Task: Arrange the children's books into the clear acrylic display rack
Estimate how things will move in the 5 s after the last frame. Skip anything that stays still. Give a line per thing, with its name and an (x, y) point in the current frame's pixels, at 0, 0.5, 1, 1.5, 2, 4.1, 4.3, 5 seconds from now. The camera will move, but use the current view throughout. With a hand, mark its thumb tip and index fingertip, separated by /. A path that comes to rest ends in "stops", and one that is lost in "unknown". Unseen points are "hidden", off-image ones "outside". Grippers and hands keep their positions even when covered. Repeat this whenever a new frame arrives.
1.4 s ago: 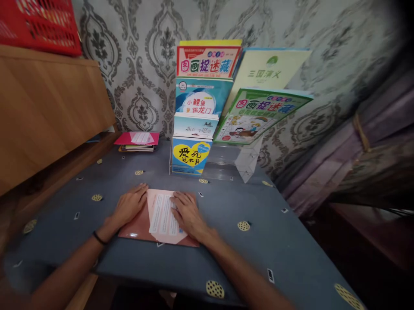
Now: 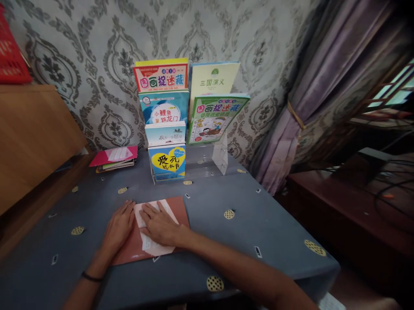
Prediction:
reddish-brown picture puzzle book: (149, 228) (149, 228) (152, 229) (155, 228) (155, 230) (146, 221) (148, 221) (160, 226)
left hand: (131, 211)/(135, 203) (132, 210)/(135, 203) (131, 211)/(135, 203) (151, 219)/(155, 208) (141, 229)/(143, 215) (119, 223)/(123, 229) (123, 221)/(129, 221) (132, 225)/(134, 216)
right hand: (139, 230)/(138, 213) (151, 227)/(153, 208) (162, 223)/(164, 204) (162, 223)/(164, 205) (162, 223)/(163, 205) (182, 200)/(173, 197) (178, 203)/(173, 204) (178, 199)/(179, 204)

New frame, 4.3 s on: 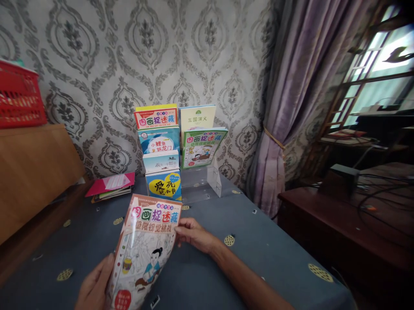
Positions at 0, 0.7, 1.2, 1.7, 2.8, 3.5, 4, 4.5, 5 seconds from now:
reddish-brown picture puzzle book: (145, 254) (157, 260) (165, 262) stops
left hand: (119, 255)/(124, 256) (127, 261)/(129, 250) (137, 269)/(138, 251) (134, 270)/(140, 255) (131, 275)/(140, 274) (138, 245)/(146, 242) (138, 244)/(145, 229) (142, 239)/(146, 224) (141, 239)/(143, 223)
right hand: (175, 230)/(170, 233) (175, 226)/(177, 232) (173, 227)/(182, 232) (157, 251)/(152, 244) (132, 274)/(132, 252) (143, 243)/(140, 235) (144, 245)/(142, 232) (146, 247)/(140, 236) (142, 252)/(136, 235)

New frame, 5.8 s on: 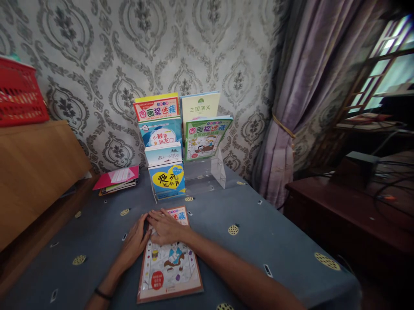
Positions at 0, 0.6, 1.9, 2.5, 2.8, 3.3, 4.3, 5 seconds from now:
left hand: (147, 229)/(147, 215) (149, 226)/(154, 212) (149, 229)/(154, 217) (180, 235)/(185, 221) (185, 255)/(193, 240) (188, 289)/(202, 276) (153, 223)/(162, 217) (156, 224)/(163, 217)
right hand: (147, 240)/(145, 217) (151, 227)/(150, 216) (178, 220)/(174, 212) (180, 216)/(175, 208) (179, 217)/(174, 209) (178, 218)/(173, 211) (144, 270)/(144, 245) outside/(129, 299)

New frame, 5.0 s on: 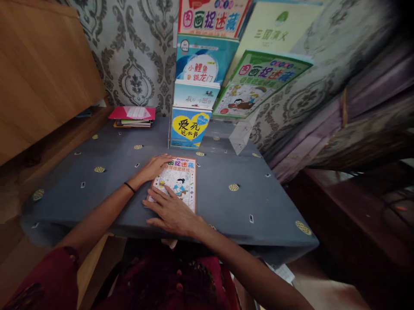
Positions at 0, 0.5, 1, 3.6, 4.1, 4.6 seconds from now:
left hand: (167, 163)/(174, 160) (173, 168)/(174, 159) (177, 170)/(179, 163) unknown
right hand: (145, 223)/(142, 203) (170, 202)/(166, 194) (181, 208)/(174, 201) (151, 180)/(148, 167) (178, 179)/(177, 164) (182, 191)/(179, 175)

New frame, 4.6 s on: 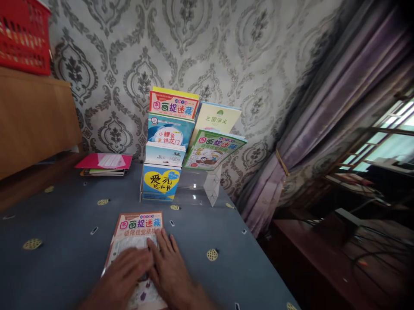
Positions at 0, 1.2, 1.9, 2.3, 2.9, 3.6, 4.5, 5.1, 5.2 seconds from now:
reddish-brown picture puzzle book: (136, 258) (136, 257) (147, 244) (149, 239) (166, 232) (177, 226) (191, 221) (222, 167) (223, 165)
left hand: (135, 269)/(148, 249) (134, 238)/(130, 223) (140, 218)/(143, 213) (139, 220)/(142, 214) (152, 215)/(157, 206) (158, 232)/(158, 230) (169, 223)/(168, 225) (200, 169)/(200, 172) (200, 167)/(200, 170)
right hand: (146, 268)/(145, 241) (150, 262)/(155, 231) (167, 241)/(163, 221) (174, 234)/(173, 215) (192, 227)/(190, 214) (200, 238)/(194, 230) (212, 228)/(211, 231) (239, 177)/(238, 169) (240, 175)/(239, 167)

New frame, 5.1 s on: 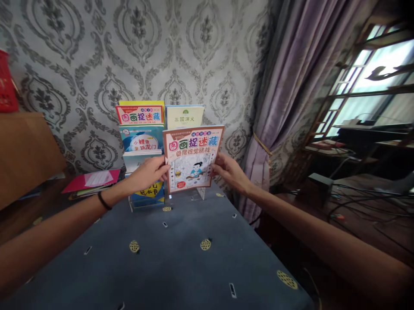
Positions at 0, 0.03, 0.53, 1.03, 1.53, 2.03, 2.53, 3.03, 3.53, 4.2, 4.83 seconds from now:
reddish-brown picture puzzle book: (191, 161) (192, 159) (189, 186) (190, 194) (192, 134) (192, 136) (190, 139) (188, 143) (187, 148) stops
left hand: (171, 167)/(171, 170) (171, 165)/(171, 168) (172, 191)/(169, 196) (170, 193)/(172, 196) (170, 139)/(172, 139) (171, 139)/(172, 139) (171, 140)/(173, 140) (170, 143)/(171, 144) (167, 141)/(170, 135) (169, 140)/(170, 140) (169, 139)/(169, 139)
right hand: (209, 166)/(207, 159) (209, 164)/(207, 157) (206, 189)/(205, 185) unknown

